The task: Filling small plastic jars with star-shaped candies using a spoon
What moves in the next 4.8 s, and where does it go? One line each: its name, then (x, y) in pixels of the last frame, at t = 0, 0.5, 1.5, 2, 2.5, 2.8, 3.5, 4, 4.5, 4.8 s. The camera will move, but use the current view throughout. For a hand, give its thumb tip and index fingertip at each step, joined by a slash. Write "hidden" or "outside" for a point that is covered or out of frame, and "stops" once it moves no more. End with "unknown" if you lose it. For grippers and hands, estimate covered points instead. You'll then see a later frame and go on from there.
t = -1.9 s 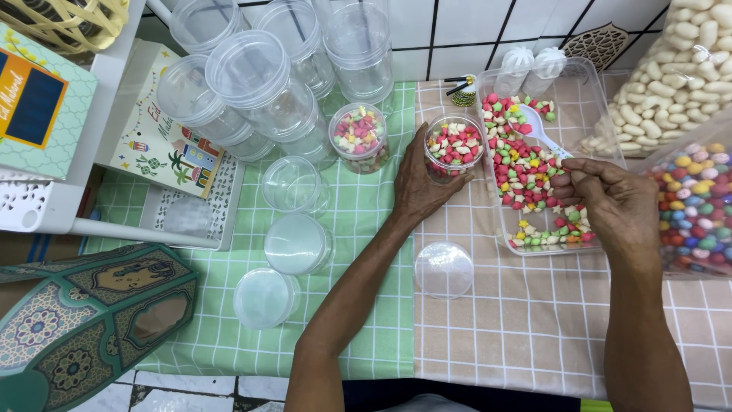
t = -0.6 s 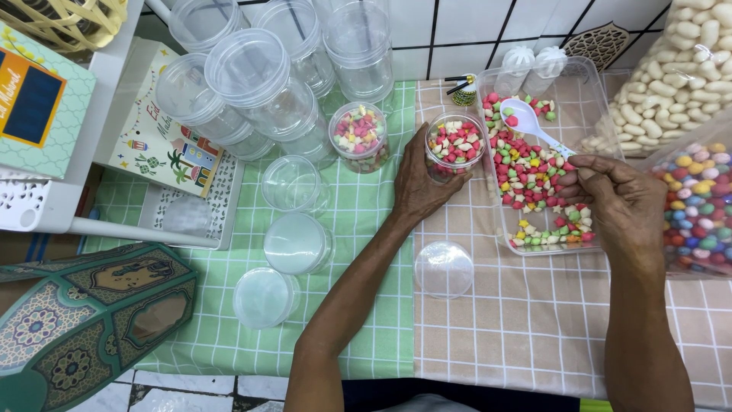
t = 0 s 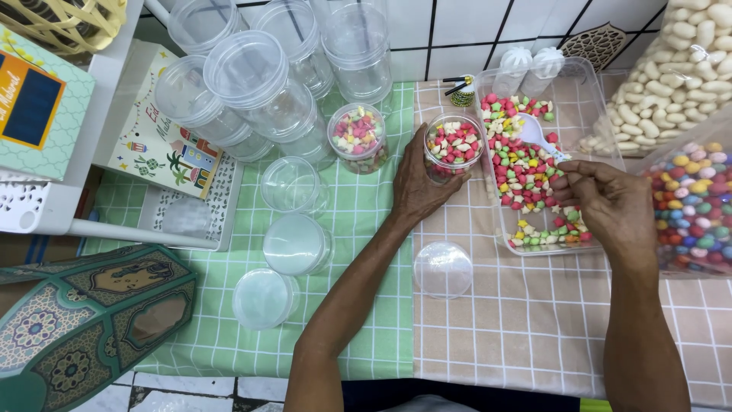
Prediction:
white plastic spoon: (542, 142) (537, 136) (579, 145) (538, 144) (529, 139) (561, 139) (545, 153) (542, 140) (542, 135) (533, 130)
right hand: (572, 174)/(559, 167) (580, 168)/(573, 161) (585, 186)/(575, 171) (562, 177)/(550, 172) (569, 172)/(560, 164) (586, 175)/(570, 167) (570, 185)/(554, 180) (579, 170)/(564, 166) (584, 170)/(573, 164) (571, 174)/(560, 167)

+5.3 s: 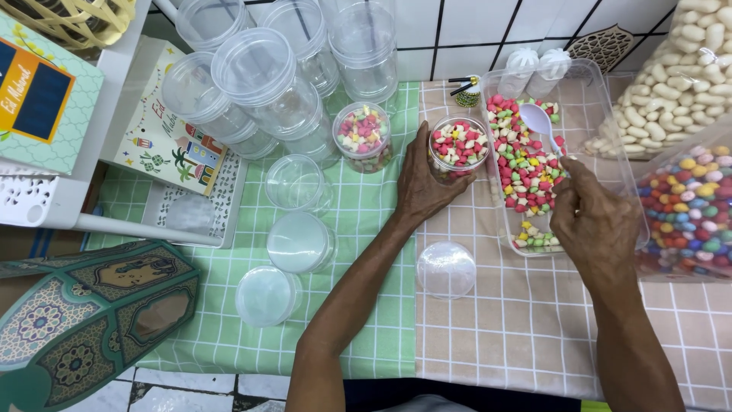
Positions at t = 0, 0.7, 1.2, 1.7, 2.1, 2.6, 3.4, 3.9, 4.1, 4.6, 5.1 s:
white plastic spoon: (550, 135) (552, 147) (541, 145) (538, 146) (539, 143) (543, 135) (505, 139) (502, 138) (480, 159) (582, 141) (578, 156)
right hand: (579, 182)/(565, 159) (582, 188)/(560, 164) (566, 178)/(554, 169) (568, 185)/(548, 175) (576, 172)/(565, 167) (582, 171)/(574, 161) (544, 199)/(526, 179) (534, 195)/(528, 175) (536, 209)/(511, 189) (606, 180)/(594, 160) (587, 194)/(585, 171)

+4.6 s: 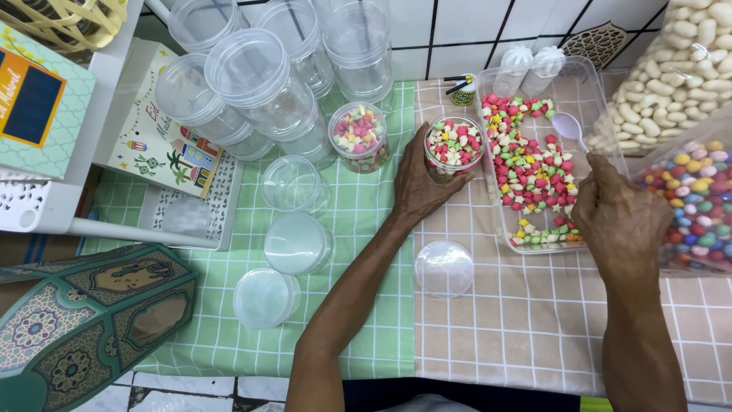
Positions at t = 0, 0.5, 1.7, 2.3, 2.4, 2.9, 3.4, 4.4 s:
white plastic spoon: (578, 138) (574, 154) (532, 136) (565, 127) (575, 133) (548, 140) (528, 145) (526, 135)
right hand: (601, 177)/(589, 157) (583, 191)/(580, 169) (575, 171)/(569, 152) (581, 173)/(573, 153) (592, 174)/(587, 152) (578, 186)/(565, 157) (553, 181)/(540, 170) (569, 172)/(559, 163)

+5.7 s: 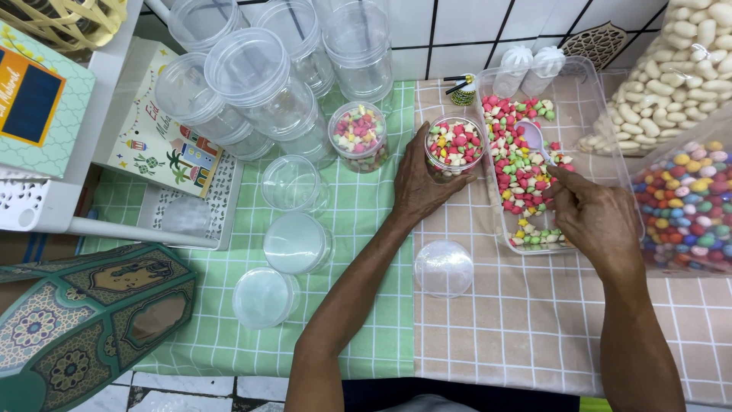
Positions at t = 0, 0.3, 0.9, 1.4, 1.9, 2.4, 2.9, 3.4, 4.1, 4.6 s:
white plastic spoon: (541, 150) (530, 147) (526, 139) (534, 133) (506, 130) (576, 137) (534, 152) (539, 141) (509, 133) (565, 156)
right hand: (567, 187)/(552, 166) (557, 178)/(548, 165) (568, 172)/(558, 158) (576, 168)/(567, 153) (549, 190)/(532, 167) (588, 177)/(583, 156) (566, 189)/(550, 169) (577, 175)/(573, 158) (548, 198)/(532, 174) (583, 195)/(575, 174)

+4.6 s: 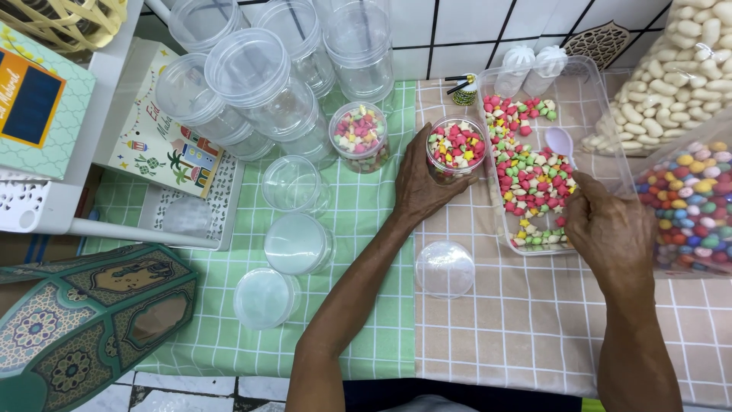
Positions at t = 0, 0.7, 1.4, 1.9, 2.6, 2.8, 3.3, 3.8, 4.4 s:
white plastic spoon: (568, 156) (538, 152) (516, 145) (577, 146) (537, 158) (538, 154) (541, 145) (514, 140) (538, 161)
right hand: (586, 196)/(578, 174) (574, 182)/(566, 167) (553, 197)/(547, 179) (593, 185)/(585, 166) (571, 191)/(559, 173) (570, 186)/(563, 171) (578, 183)/(572, 167) (547, 201)/(535, 184) (570, 205)/(552, 182)

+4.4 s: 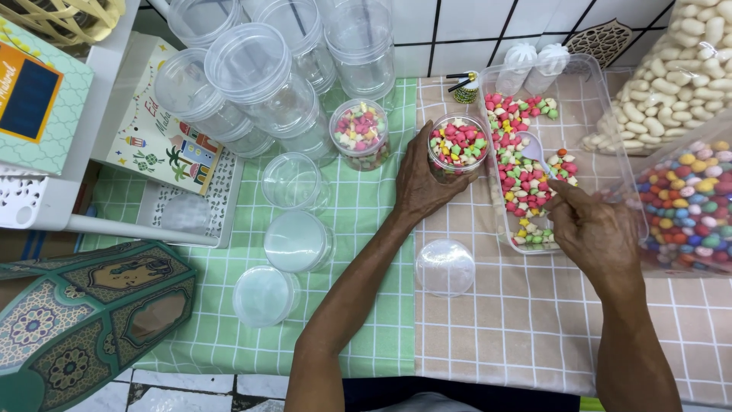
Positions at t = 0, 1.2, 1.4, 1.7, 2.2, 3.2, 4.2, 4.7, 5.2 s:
white plastic spoon: (540, 160) (576, 151) (549, 158) (534, 160) (555, 184) (574, 221) (547, 163) (547, 159) (530, 156)
right hand: (572, 204)/(554, 181) (598, 188)/(589, 168) (576, 198)/(560, 179) (566, 196)/(549, 181) (648, 207)/(620, 193) (664, 223)/(633, 215) (575, 180)/(575, 171) (582, 175)/(583, 165) (564, 190)/(575, 170)

